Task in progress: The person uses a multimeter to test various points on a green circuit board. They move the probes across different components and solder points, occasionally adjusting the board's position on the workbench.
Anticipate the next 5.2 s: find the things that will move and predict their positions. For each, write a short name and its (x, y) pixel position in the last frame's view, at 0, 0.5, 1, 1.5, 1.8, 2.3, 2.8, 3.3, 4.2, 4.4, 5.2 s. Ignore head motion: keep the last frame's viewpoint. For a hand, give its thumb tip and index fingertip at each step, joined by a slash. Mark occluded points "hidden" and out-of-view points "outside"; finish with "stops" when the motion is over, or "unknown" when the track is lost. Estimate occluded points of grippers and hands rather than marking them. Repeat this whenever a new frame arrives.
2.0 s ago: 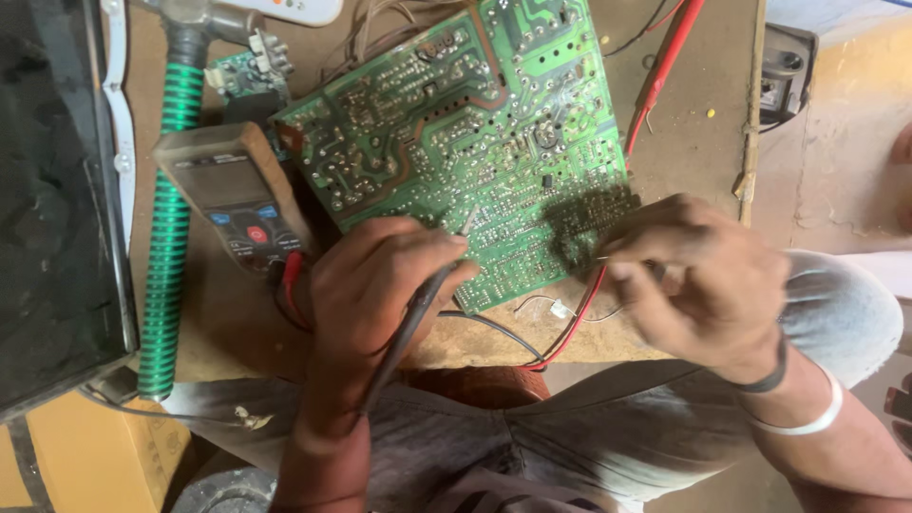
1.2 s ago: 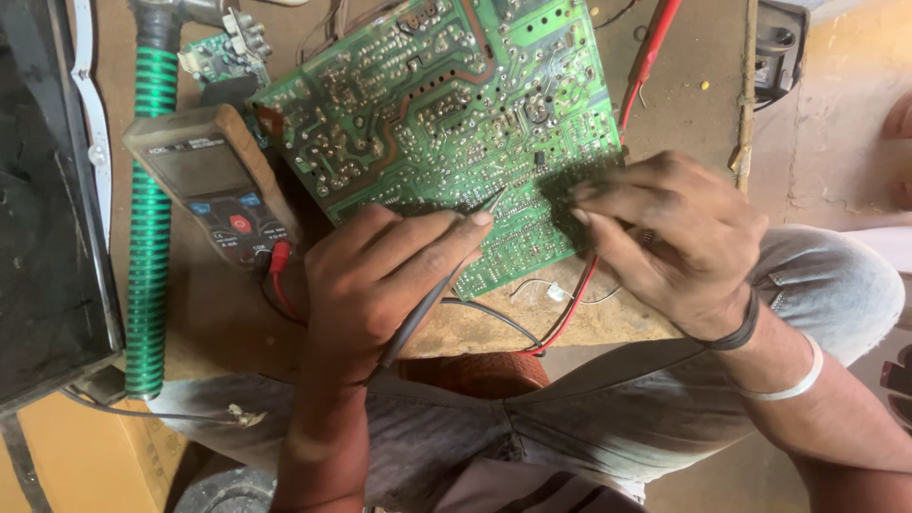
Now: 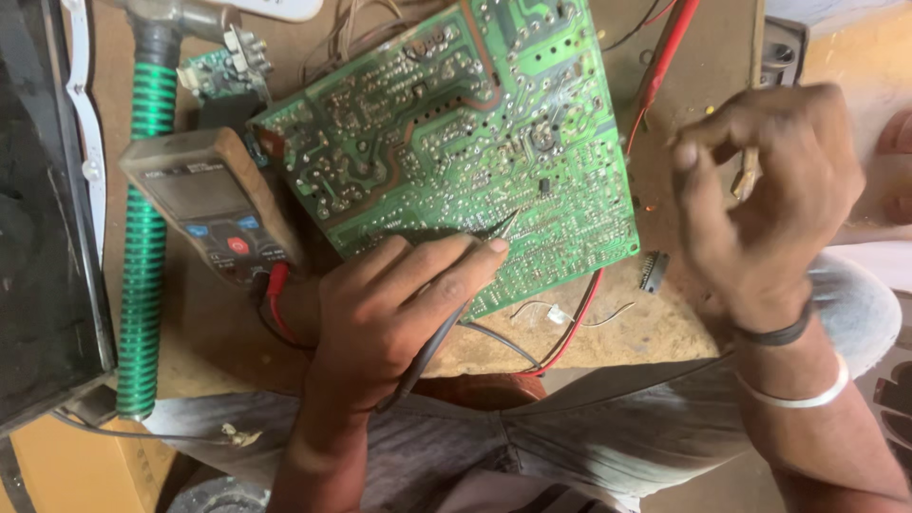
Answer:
red multimeter probe: (670, 47) (670, 47) (697, 33) (763, 127) (886, 83) outside (906, 175) (744, 242) (717, 227) (668, 270) (651, 255)
left hand: (478, 278)/(499, 242) (477, 280)/(497, 244) (478, 279)/(495, 240) (483, 278)/(501, 243) (481, 278)/(499, 243) (482, 264)/(502, 241) stops
right hand: (684, 140)/(701, 131) (660, 149)/(631, 81) (652, 149)/(649, 120) (708, 169)/(732, 152) (721, 203)/(763, 164) (746, 201)/(745, 190) (823, 284)/(860, 264) outside/(790, 228) (692, 241)/(705, 206) (633, 262)/(646, 235) (640, 261)/(635, 231)

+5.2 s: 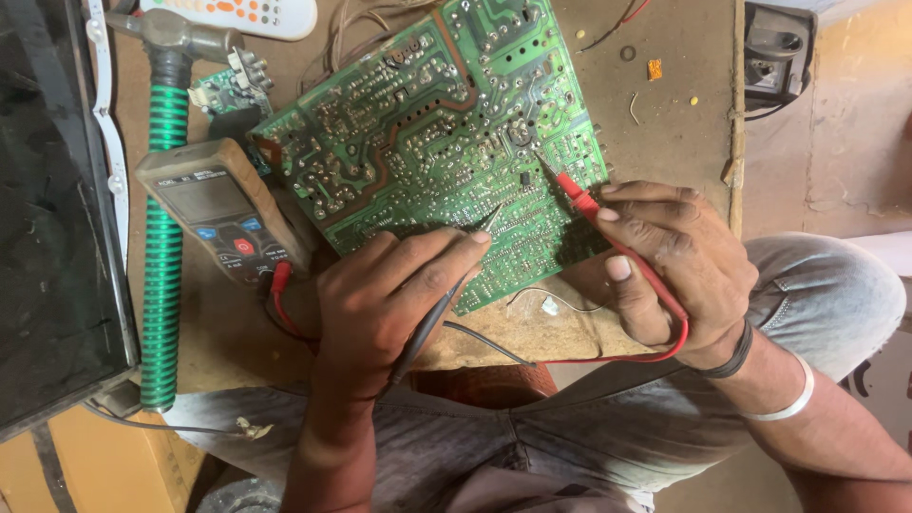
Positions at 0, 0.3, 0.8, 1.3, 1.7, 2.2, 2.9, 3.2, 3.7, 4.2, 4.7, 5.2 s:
red multimeter probe: (613, 235) (612, 234) (618, 270) (622, 265) (624, 260) (615, 264) (615, 262) (616, 262) (673, 284) (643, 275) (649, 295) (603, 332)
right hand: (613, 245)/(608, 217) (612, 244)/(609, 216) (614, 268)/(616, 246) (620, 264)/(620, 242) (619, 255)/(619, 233) (610, 257)/(611, 239) (610, 259)/(610, 238) (612, 259)/(613, 242) (653, 323)/(657, 264) (639, 312)/(643, 269) (623, 302)/(641, 298) (550, 304)/(552, 298)

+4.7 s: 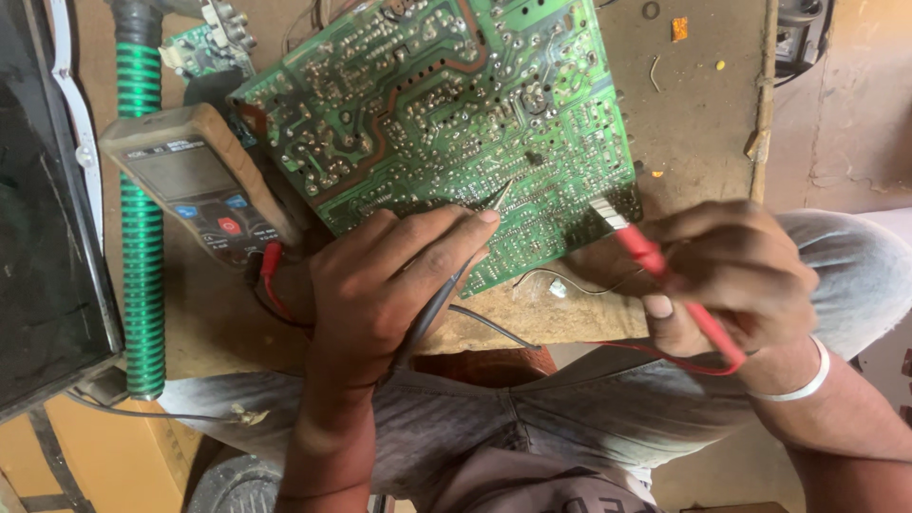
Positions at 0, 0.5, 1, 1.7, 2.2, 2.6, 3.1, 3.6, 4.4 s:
red multimeter probe: (670, 282) (619, 322) (640, 321) (671, 263) (686, 299) (684, 298) (668, 308) (678, 321) (669, 323)
right hand: (641, 289)/(661, 285) (561, 292)/(564, 285) (580, 278)/(584, 278) (626, 236)/(618, 197) (599, 244)/(603, 244) (593, 239)/(593, 242) (583, 253)/(582, 253) (597, 254)/(610, 262) (588, 258)/(600, 261)

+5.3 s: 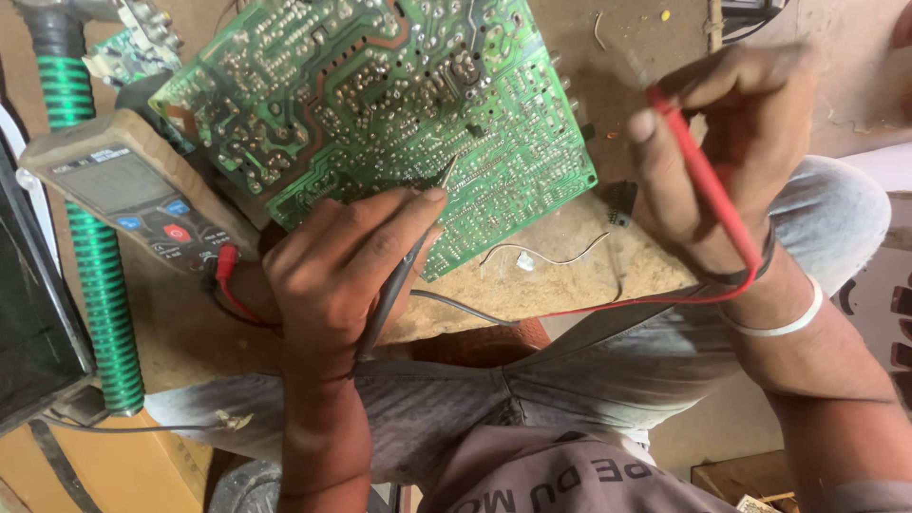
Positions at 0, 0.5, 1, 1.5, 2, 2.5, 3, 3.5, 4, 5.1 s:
green circuit board: (385, 117) (385, 117) (385, 117) (385, 117) (385, 117) (385, 117) (385, 117) (385, 117) (413, 92) (482, 88)
black multimeter probe: (398, 278) (402, 277) (399, 267) (386, 304) (397, 276) (432, 330) (427, 334) (406, 306) (317, 290) (309, 268)
red multimeter probe: (698, 171) (751, 29) (685, 24) (714, 110) (710, 243) (563, 220) (523, 214) (544, 203) (557, 194) (584, 187)
left hand: (434, 227)/(435, 195) (439, 228)/(445, 194) (436, 229)/(440, 191) (433, 256)/(433, 232) (433, 250)/(425, 228) (437, 280)/(457, 244) (439, 273)/(432, 242) (425, 239)/(382, 194) (355, 241)/(322, 197) (346, 246)/(340, 215)
right hand: (643, 117)/(692, 89) outside outside (658, 85)/(703, 40) (653, 223)/(677, 199) (498, 203)/(521, 192) (452, 197)/(463, 187) (463, 187)/(480, 162) (483, 163)/(504, 148) (509, 167)/(542, 142)

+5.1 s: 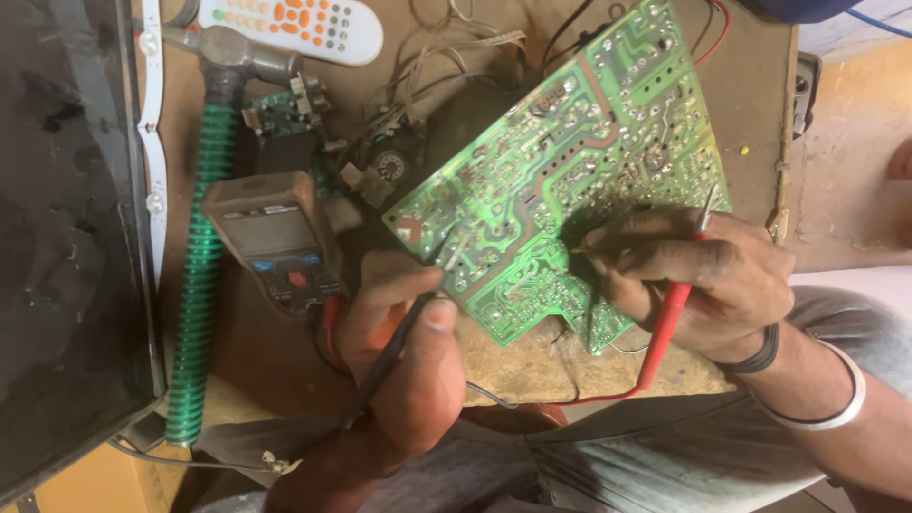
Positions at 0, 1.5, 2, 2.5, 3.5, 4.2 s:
green circuit board: (584, 192) (574, 189) (568, 197) stops
black multimeter probe: (403, 331) (406, 289) (406, 303) (407, 333) (415, 335) (417, 338)
red multimeter probe: (675, 299) (608, 370) (544, 381) (544, 379) (548, 380) (654, 367)
left hand: (440, 314)/(440, 285) (406, 291)/(412, 212) (382, 310)/(411, 206) (371, 353)/(408, 207) (385, 345)/(407, 216) (391, 345)/(406, 217)
right hand: (601, 266)/(640, 252) (544, 357)/(556, 353) (517, 379)/(512, 373) (517, 370)/(513, 376) (522, 376)/(507, 377) (627, 430)/(625, 304)

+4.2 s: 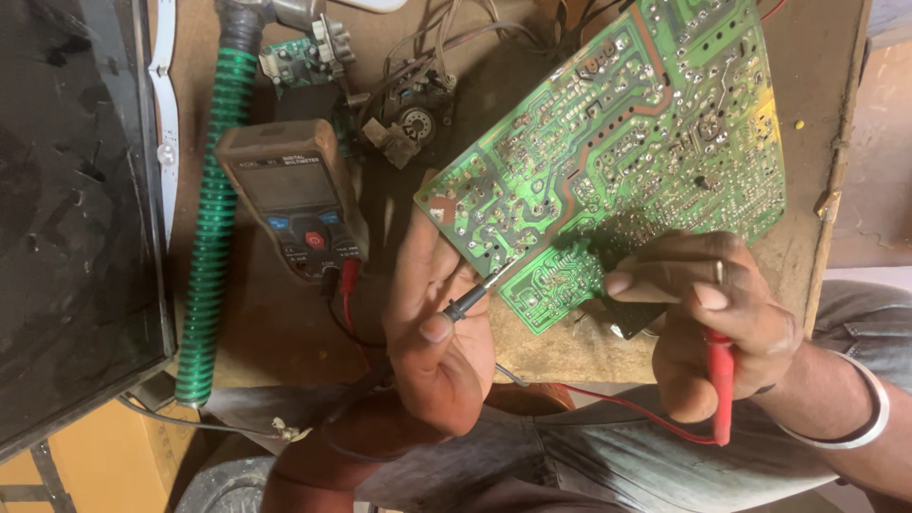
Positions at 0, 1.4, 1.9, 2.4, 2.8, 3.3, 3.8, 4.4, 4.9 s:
green circuit board: (620, 168) (622, 170) (619, 168) (609, 172) (614, 164) (602, 149) (579, 187) (626, 156) (620, 164)
black multimeter probe: (456, 309) (462, 314) (466, 311) (462, 317) (453, 328) (451, 357) (441, 364) (455, 333) (457, 303)
red multimeter probe: (720, 356) (667, 356) (704, 302) (773, 277) (724, 300) (721, 289) (770, 263) (776, 269) (685, 268)
left hand: (435, 314)/(448, 180) (431, 321)/(456, 193) (444, 325)/(448, 191) (442, 326)/(440, 195) (454, 317)/(449, 195) (483, 322)/(461, 193) (470, 368)/(481, 197) (404, 311)/(462, 203) (393, 318)/(451, 195)
right hand: (676, 421)/(697, 287) (575, 305)/(582, 309) (621, 272)/(637, 258) (668, 231)/(678, 219) (643, 259)/(659, 245) (642, 245)/(650, 233) (801, 277)/(764, 196) (729, 239)/(793, 212) (635, 255)/(669, 233)

